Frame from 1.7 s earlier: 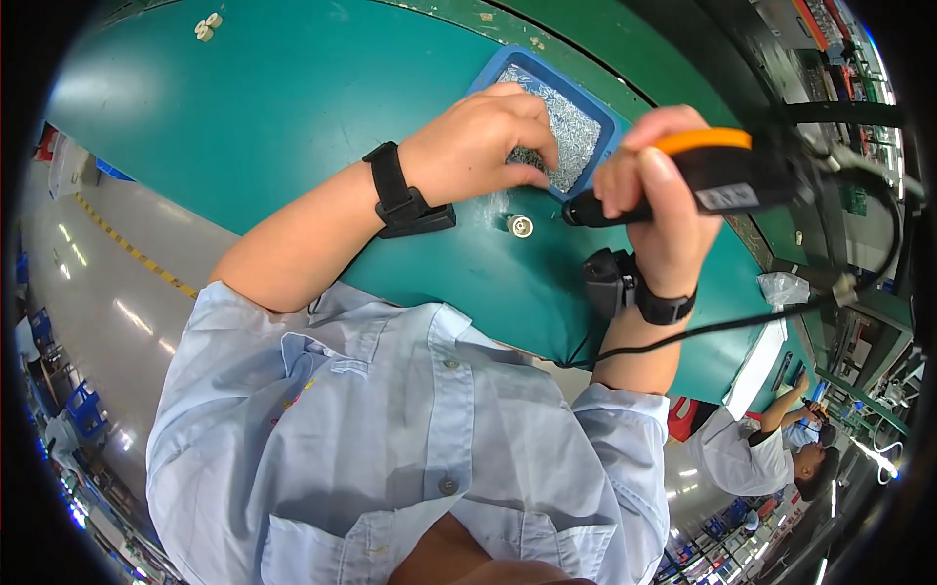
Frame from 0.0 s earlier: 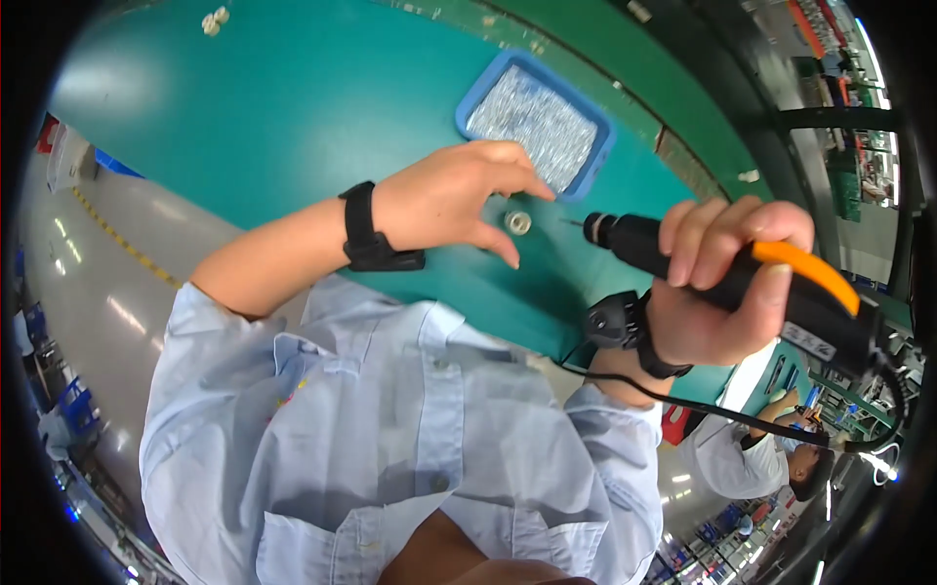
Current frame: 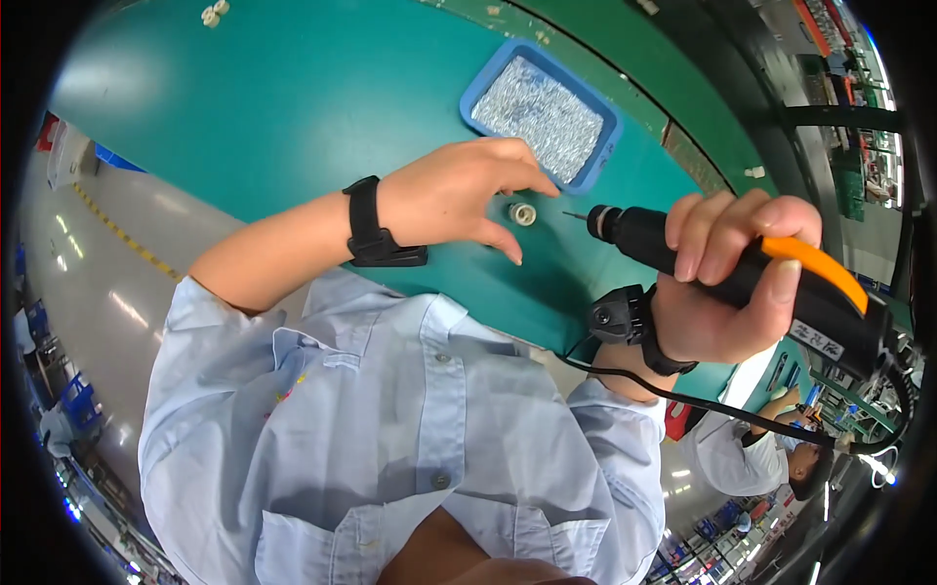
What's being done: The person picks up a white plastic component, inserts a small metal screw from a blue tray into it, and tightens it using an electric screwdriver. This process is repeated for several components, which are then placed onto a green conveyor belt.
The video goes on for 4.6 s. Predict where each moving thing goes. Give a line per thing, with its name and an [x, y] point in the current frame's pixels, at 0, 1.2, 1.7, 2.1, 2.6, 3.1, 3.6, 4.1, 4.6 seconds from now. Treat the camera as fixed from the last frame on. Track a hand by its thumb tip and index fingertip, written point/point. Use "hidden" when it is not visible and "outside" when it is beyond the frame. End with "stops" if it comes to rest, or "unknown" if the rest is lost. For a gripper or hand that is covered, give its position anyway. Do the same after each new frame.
black and orange electric screwdriver: [744, 278] [668, 212] [677, 218] [768, 251] [754, 213] [748, 247] [737, 247] [701, 237] [676, 224]
small metal screw: [568, 214] [495, 195] hidden hidden hidden hidden hidden hidden hidden
small metal screw: hidden hidden hidden hidden hidden [556, 183] [544, 187] [525, 203] hidden
left hand: [515, 252]/[544, 204] [518, 238]/[527, 216] [519, 239]/[530, 217] [545, 164]/[555, 140] [531, 131]/[537, 120] [541, 188]/[543, 174] [544, 214]/[549, 189] [503, 233]/[523, 207] [505, 233]/[529, 206]
right hand: [780, 271]/[757, 211] [652, 176]/[643, 149] [698, 200]/[658, 146] [854, 269]/[836, 196] [834, 210]/[802, 134] [834, 282]/[805, 180] [811, 268]/[771, 176] [756, 224]/[700, 162] [678, 187]/[644, 147]

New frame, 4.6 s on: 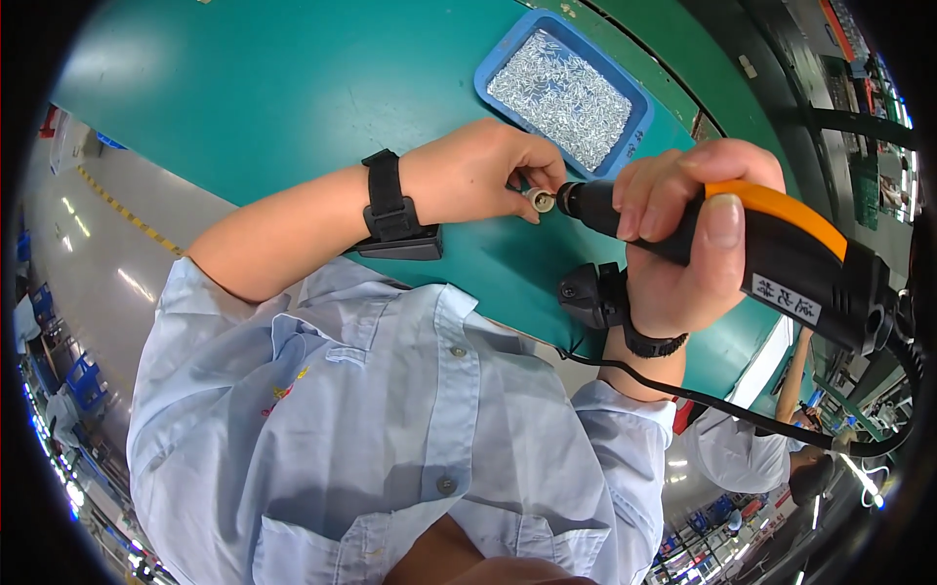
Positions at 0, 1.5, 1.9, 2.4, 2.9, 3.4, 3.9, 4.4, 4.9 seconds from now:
black and orange electric screwdriver: [729, 246] [844, 333] [827, 331] [824, 364] [826, 353] [819, 325] [818, 312] [813, 284] [822, 297]
white cylindrical plastic component: [540, 200] outside stops
left hand: [529, 216]/[556, 189] [583, 372]/[600, 352] [346, 576]/[384, 558] outside outside [286, 574]/[351, 573] [261, 558]/[326, 562] outside outside
right hand: [738, 210]/[702, 153] [858, 344]/[850, 272] [821, 299]/[811, 237] [836, 353]/[827, 280] [844, 345]/[837, 278] [830, 321]/[820, 252] [827, 317]/[812, 246] [826, 277]/[803, 217] unknown

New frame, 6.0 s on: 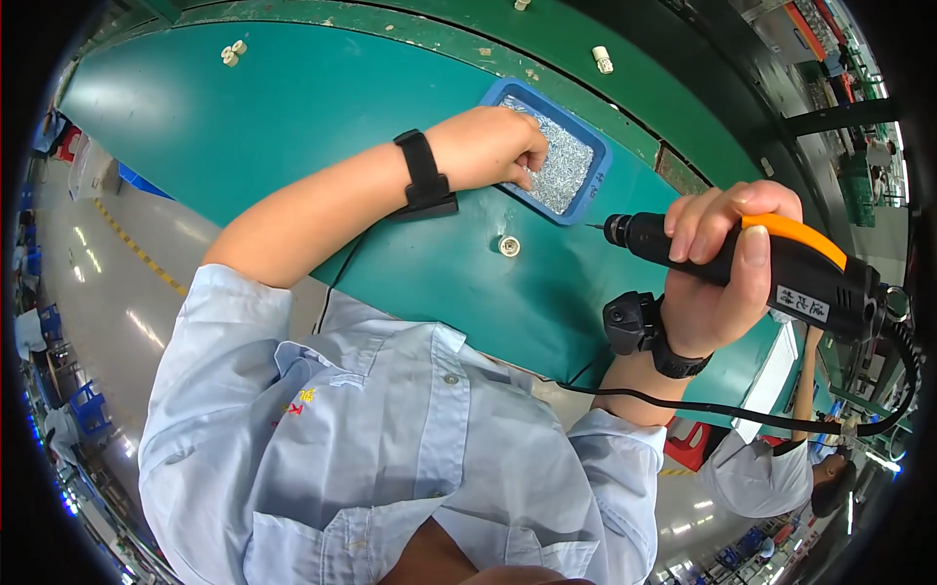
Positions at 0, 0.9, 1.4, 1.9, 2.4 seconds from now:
black and orange electric screwdriver: [744, 263] [722, 261] [695, 279] [691, 271] [653, 257]
small metal screw: hidden [552, 210] [543, 235] [527, 223] [501, 220]
left hand: [530, 182]/[535, 162] [543, 197]/[557, 185] [533, 246]/[532, 228] [519, 258]/[536, 229] [518, 263]/[528, 244]
right hand: [759, 234]/[745, 190] [793, 276]/[765, 207] [795, 345]/[761, 246] [772, 313]/[729, 226] [693, 283]/[657, 216]

